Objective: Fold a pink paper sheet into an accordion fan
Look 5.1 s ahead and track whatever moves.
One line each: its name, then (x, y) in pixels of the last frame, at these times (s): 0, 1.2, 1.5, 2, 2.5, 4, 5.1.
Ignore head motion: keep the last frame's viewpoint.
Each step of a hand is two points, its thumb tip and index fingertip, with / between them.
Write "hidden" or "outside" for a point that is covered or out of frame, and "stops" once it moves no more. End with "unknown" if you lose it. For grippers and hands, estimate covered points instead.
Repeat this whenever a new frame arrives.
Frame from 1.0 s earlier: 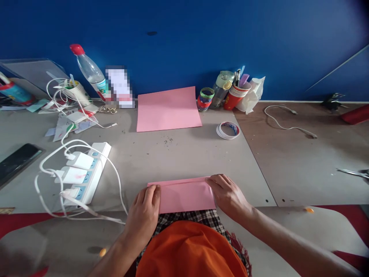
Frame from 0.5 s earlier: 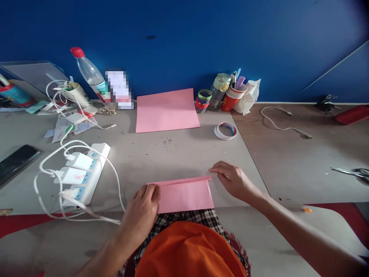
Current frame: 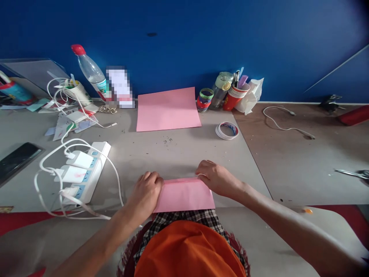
pleated pink paper sheet: (182, 195) (176, 128) (175, 160) (176, 171) (176, 173) stops
left hand: (155, 186)/(160, 188) (154, 140)/(158, 139) (158, 170)/(161, 172) (158, 186)/(164, 185) (170, 188)/(173, 188) (169, 185)/(173, 186) (183, 203)/(183, 183)
right hand: (202, 174)/(197, 178) (204, 133)/(197, 137) (200, 165)/(196, 169) (198, 182)/(192, 183) (197, 184)/(194, 186) (188, 179)/(186, 181) (192, 192)/(185, 182)

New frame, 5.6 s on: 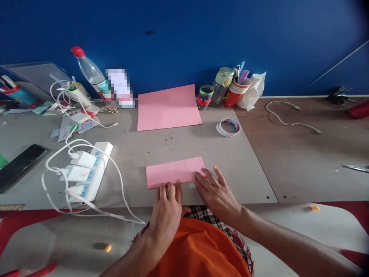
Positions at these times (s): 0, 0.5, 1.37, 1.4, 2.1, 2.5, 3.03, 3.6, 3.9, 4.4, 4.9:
pleated pink paper sheet: (176, 172) (177, 172) (176, 172) (176, 173) (177, 173) (176, 172) (182, 182) (183, 200) stops
left hand: (183, 203)/(179, 181) (181, 204)/(178, 183) (165, 201)/(164, 184) (164, 201)/(163, 184) (152, 202)/(151, 194) (166, 186)/(170, 185) (165, 186)/(169, 191) (167, 187)/(170, 193) (166, 186)/(169, 190) (167, 192)/(169, 196) (168, 195)/(170, 198)
right hand: (203, 190)/(192, 179) (228, 185)/(212, 176) (187, 205)/(181, 185) (187, 205)/(181, 185) (188, 205)/(181, 185) (196, 193)/(187, 180) (199, 184)/(198, 188) (198, 182)/(196, 184) (198, 182)/(198, 184) (197, 188)/(198, 192) (197, 192)/(199, 196)

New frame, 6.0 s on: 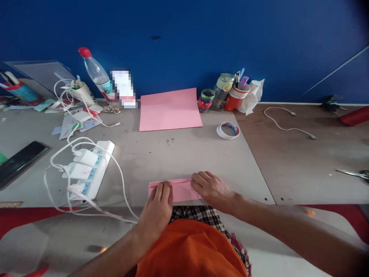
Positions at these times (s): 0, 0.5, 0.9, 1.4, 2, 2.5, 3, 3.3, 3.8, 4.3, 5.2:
pleated pink paper sheet: (181, 190) (182, 190) (182, 189) (183, 190) (184, 189) (185, 170) (182, 175) (182, 175) (180, 167) (180, 176) (180, 177)
left hand: (165, 197)/(171, 184) (166, 199)/(167, 187) (164, 201)/(164, 188) (165, 199)/(165, 188) (161, 183)/(166, 184) (160, 174)/(166, 175) (164, 176)/(168, 176) (164, 175)/(169, 175) (167, 175)/(169, 178) (174, 189)/(176, 187) (175, 190)/(180, 186)
right hand: (199, 186)/(195, 186) (210, 187)/(199, 184) (218, 186)/(205, 182) (230, 175)/(216, 174) (223, 174)/(213, 172) (205, 172)/(201, 160) (193, 180)/(193, 174) (193, 181)/(193, 175) (195, 175)/(192, 174) (194, 186)/(192, 187) (191, 187)/(187, 186)

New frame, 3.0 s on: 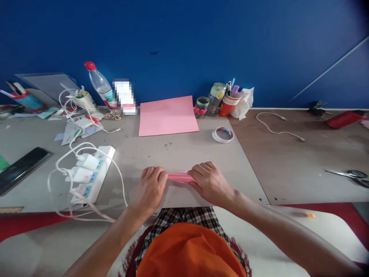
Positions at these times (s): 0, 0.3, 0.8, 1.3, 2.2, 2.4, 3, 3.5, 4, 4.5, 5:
pleated pink paper sheet: (179, 177) (179, 177) (178, 169) (178, 178) stops
left hand: (162, 178)/(167, 178) (163, 177)/(168, 177) (166, 177)/(167, 180) (172, 191)/(174, 190) (173, 192)/(179, 189) (172, 190)/(176, 190) (168, 188)/(169, 189) (167, 185)/(168, 189) (165, 187)/(167, 188) (164, 196)/(169, 188) (155, 200)/(162, 188)
right hand: (190, 181)/(190, 176) (190, 182)/(190, 177) (192, 176)/(189, 176) (191, 188)/(190, 189) (189, 189)/(185, 189) (190, 187)/(188, 189) (194, 185)/(194, 188) (198, 182)/(197, 184) (197, 181)/(197, 183) (201, 187)/(198, 189) (216, 190)/(202, 185)

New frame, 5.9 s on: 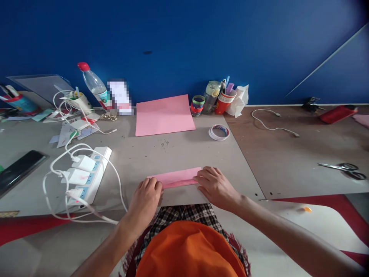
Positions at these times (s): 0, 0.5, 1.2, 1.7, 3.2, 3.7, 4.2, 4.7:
pleated pink paper sheet: (178, 178) (179, 179) (178, 204) (179, 201) (181, 197) stops
left hand: (159, 189)/(160, 191) (159, 187)/(162, 190) (165, 201)/(166, 202) (167, 197)/(167, 197) (163, 198)/(166, 200) (156, 203)/(166, 197) (152, 206)/(162, 198) (150, 206)/(162, 197)
right hand: (201, 184)/(195, 180) (195, 184)/(196, 184) (196, 189)/(196, 193) (196, 187)/(195, 189) (201, 191)/(200, 195) (206, 194)/(203, 197) (214, 193)/(208, 195) (227, 187)/(219, 190)

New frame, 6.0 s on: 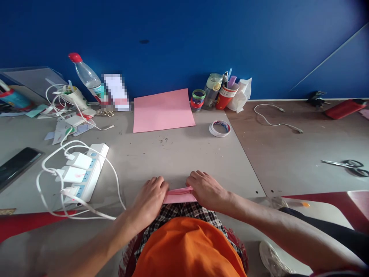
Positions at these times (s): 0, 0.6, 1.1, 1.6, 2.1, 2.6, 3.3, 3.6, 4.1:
pleated pink paper sheet: (179, 195) (175, 166) (174, 178) stops
left hand: (159, 192)/(165, 194) (158, 176)/(161, 179) (160, 189)/(165, 187) (173, 189)/(176, 186) (172, 188)/(176, 186) (172, 181)/(174, 184) (170, 181)/(173, 183) (171, 181)/(174, 182) (170, 178)/(173, 180)
right hand: (193, 190)/(190, 188) (193, 170)/(191, 173) (190, 183)/(190, 185) (188, 185)/(189, 187) (189, 183)/(190, 186) (188, 179)/(188, 182) (189, 179)/(188, 180) stops

